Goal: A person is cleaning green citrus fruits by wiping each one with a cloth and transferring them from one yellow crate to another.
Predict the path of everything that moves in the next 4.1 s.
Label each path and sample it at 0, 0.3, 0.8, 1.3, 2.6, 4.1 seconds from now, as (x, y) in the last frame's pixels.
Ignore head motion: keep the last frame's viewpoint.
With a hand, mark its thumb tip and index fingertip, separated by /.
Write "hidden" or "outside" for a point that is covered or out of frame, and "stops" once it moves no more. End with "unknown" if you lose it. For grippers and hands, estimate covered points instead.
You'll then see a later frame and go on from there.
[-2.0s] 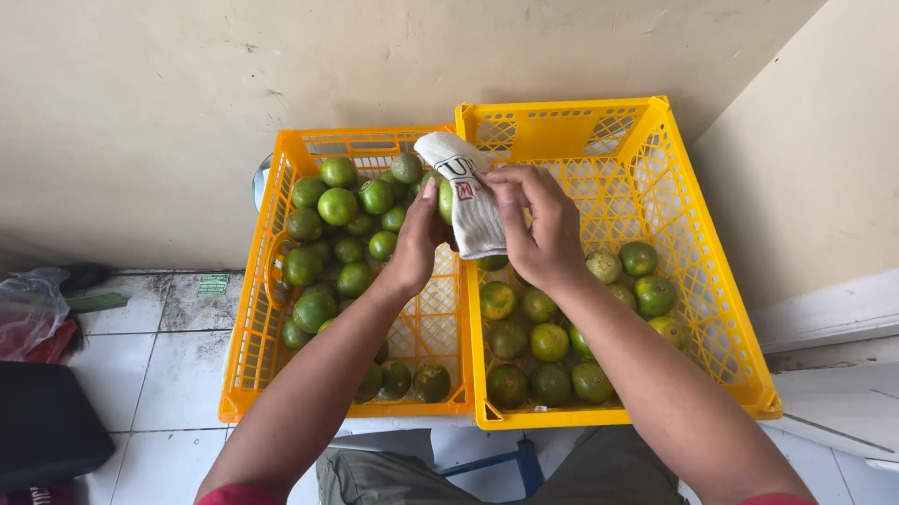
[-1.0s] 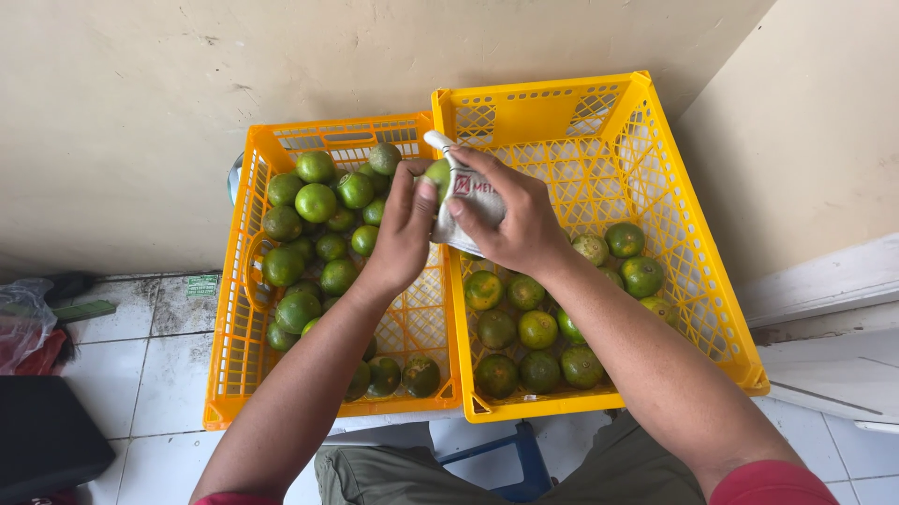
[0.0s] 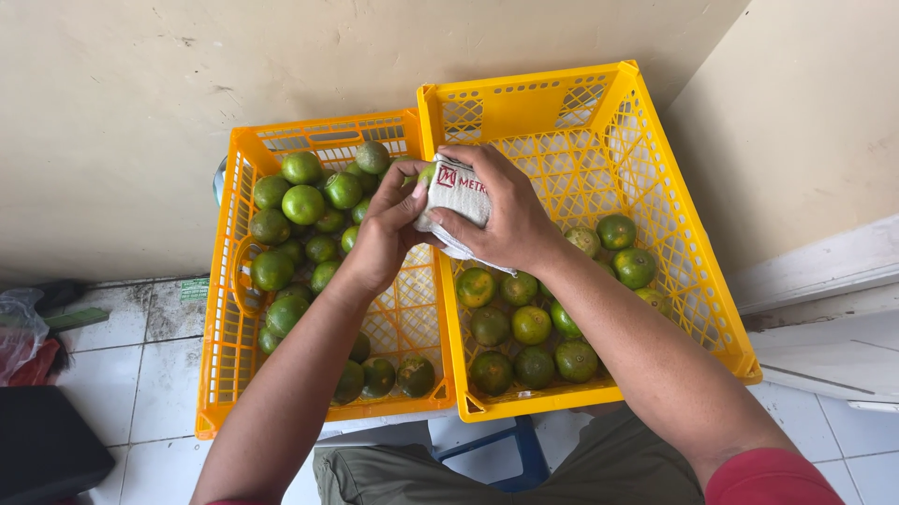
green citrus fruit: (428, 180) (426, 183) (417, 207) (415, 201) (442, 192) (436, 185)
white cloth with red logo: (459, 201) (458, 202) (451, 211) (445, 206) (475, 215) (471, 212)
left hand: (421, 189)/(434, 174) (417, 189)/(428, 185) (408, 175)/(418, 198) (400, 168)/(425, 210) (442, 200)/(445, 172) (424, 191)/(441, 177)
right hand: (431, 211)/(439, 146) (436, 218)/(437, 152) (440, 229)/(422, 170) (444, 223)/(417, 174) (462, 206)/(450, 157) (458, 212)/(455, 166)

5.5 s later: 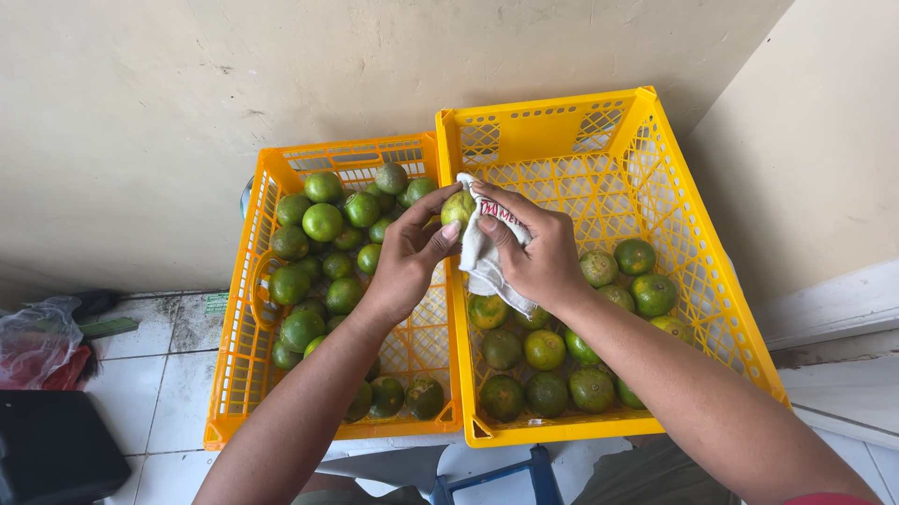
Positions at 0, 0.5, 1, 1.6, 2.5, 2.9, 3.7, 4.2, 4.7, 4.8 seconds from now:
left hand: (461, 223)/(465, 184) (465, 233)/(460, 182) (459, 225)/(459, 184) (463, 231)/(467, 186) (455, 228)/(463, 198) (430, 208)/(448, 184) (432, 216)/(449, 202) (422, 212)/(449, 209) (454, 228)/(459, 190) (456, 228)/(459, 191)
right hand: (487, 218)/(476, 187) (495, 199)/(480, 181) (473, 232)/(471, 186) (482, 222)/(473, 184) (470, 229)/(462, 186) (472, 232)/(461, 191) (481, 223)/(467, 191) (480, 226)/(471, 186) (469, 229)/(467, 184) (463, 231)/(458, 195)

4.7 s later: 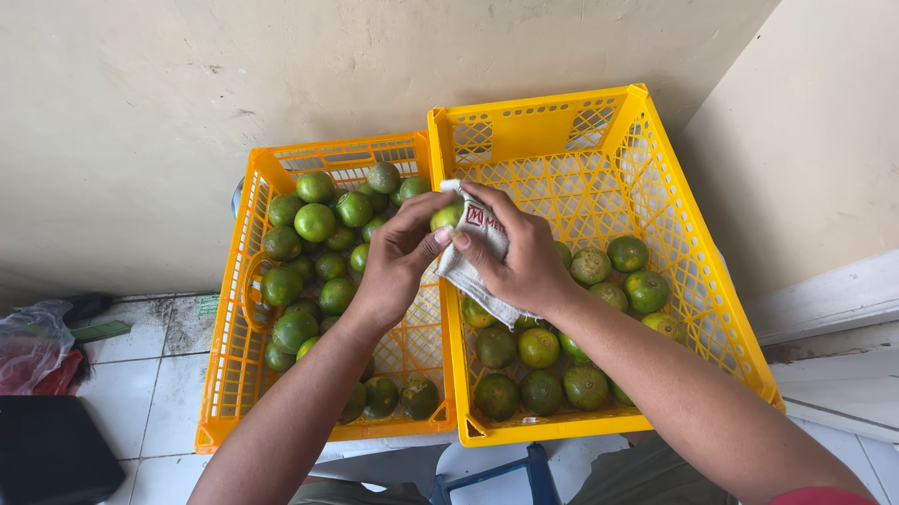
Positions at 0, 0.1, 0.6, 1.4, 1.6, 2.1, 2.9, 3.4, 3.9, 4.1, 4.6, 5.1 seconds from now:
left hand: (446, 227)/(451, 189) (448, 227)/(451, 191) (438, 211)/(442, 212) (453, 231)/(450, 183) (445, 228)/(444, 190) (429, 218)/(438, 194) (441, 220)/(444, 196) (416, 210)/(443, 194) (424, 218)/(447, 185) (427, 229)/(436, 206) (432, 221)/(445, 196) (446, 227)/(445, 187)
right hand: (461, 229)/(458, 184) (455, 230)/(450, 194) (451, 229)/(449, 194) (462, 225)/(463, 180) (480, 212)/(465, 186) (474, 210)/(461, 187) (465, 222)/(469, 170) (462, 232)/(459, 180) (457, 241)/(448, 193) (455, 241)/(447, 196) (468, 226)/(457, 186) (472, 222)/(463, 187)

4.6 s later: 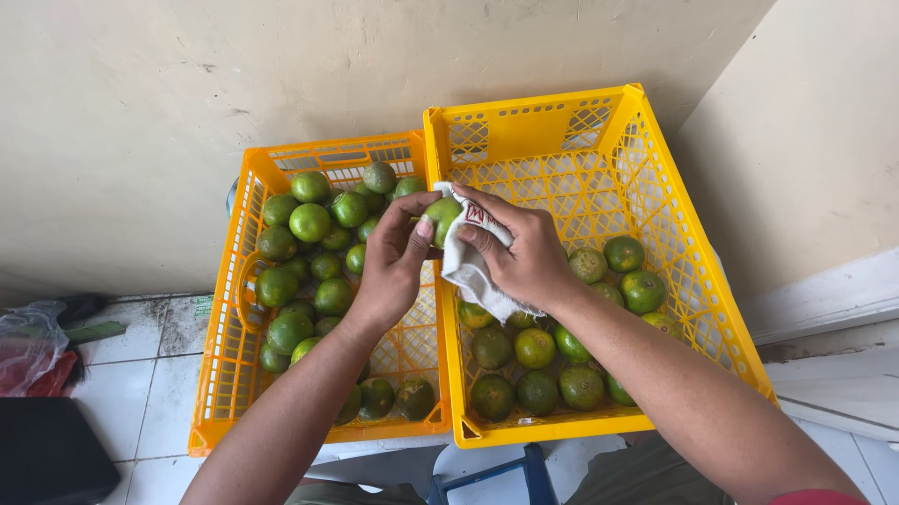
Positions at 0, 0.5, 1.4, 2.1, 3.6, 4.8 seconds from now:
right hand: (462, 226)/(451, 186) (466, 221)/(457, 186) (452, 236)/(451, 178) (468, 223)/(456, 184) (449, 242)/(453, 183) (451, 247)/(447, 188)

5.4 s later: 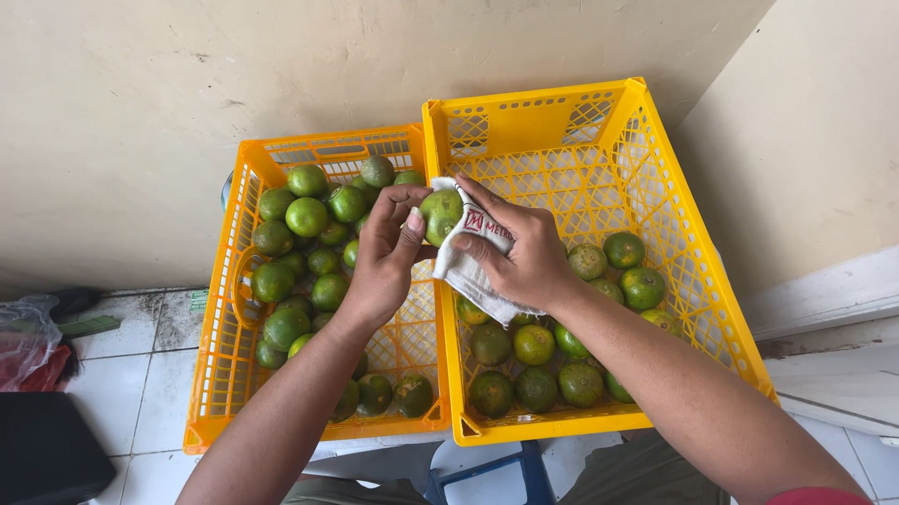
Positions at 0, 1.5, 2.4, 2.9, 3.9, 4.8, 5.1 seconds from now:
left hand: (414, 211)/(429, 188) (431, 220)/(429, 181) (450, 230)/(446, 184) (417, 211)/(444, 193) (418, 214)/(430, 187) (438, 220)/(437, 180) (430, 217)/(439, 178)
right hand: (456, 233)/(453, 175) (451, 231)/(459, 171) (446, 254)/(447, 180) (441, 252)/(444, 173) (435, 257)/(435, 179) (449, 238)/(458, 177) (452, 245)/(466, 173)

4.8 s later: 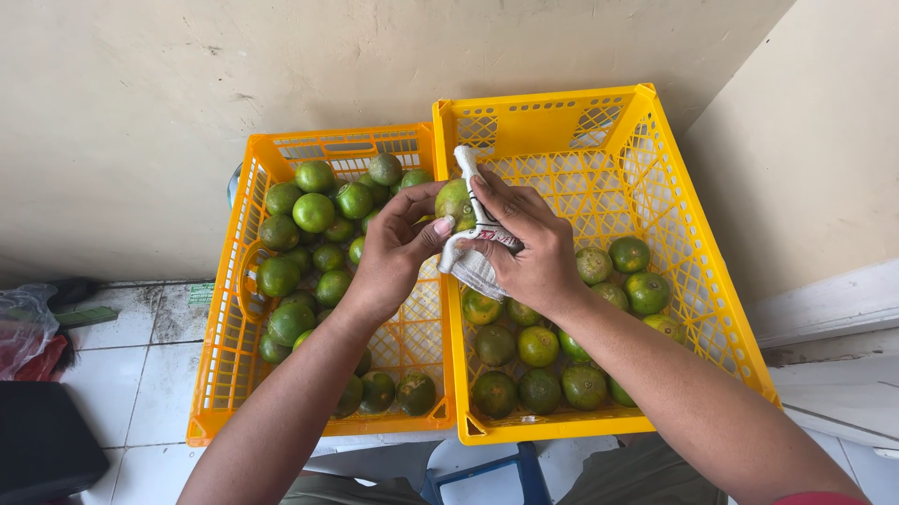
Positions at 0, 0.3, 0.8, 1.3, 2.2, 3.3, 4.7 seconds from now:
green citrus fruit: (455, 205) (455, 210) (454, 204) (449, 216) (451, 215) (448, 219) (403, 180)
white cloth with red logo: (478, 240) (484, 242) (487, 243) (479, 250) (482, 246) (481, 246) (495, 217)
left hand: (449, 219)/(449, 179) (441, 216)/(451, 177) (442, 216)/(447, 171) (422, 206)/(433, 186) (441, 219)/(447, 179) (447, 230)/(455, 184) (374, 186)/(384, 151)
right hand: (460, 237)/(472, 177) (463, 244)/(479, 173) (471, 226)/(476, 170) (458, 240)/(462, 175) (451, 253)/(466, 172) (450, 255)/(463, 175) (510, 200)/(537, 190)

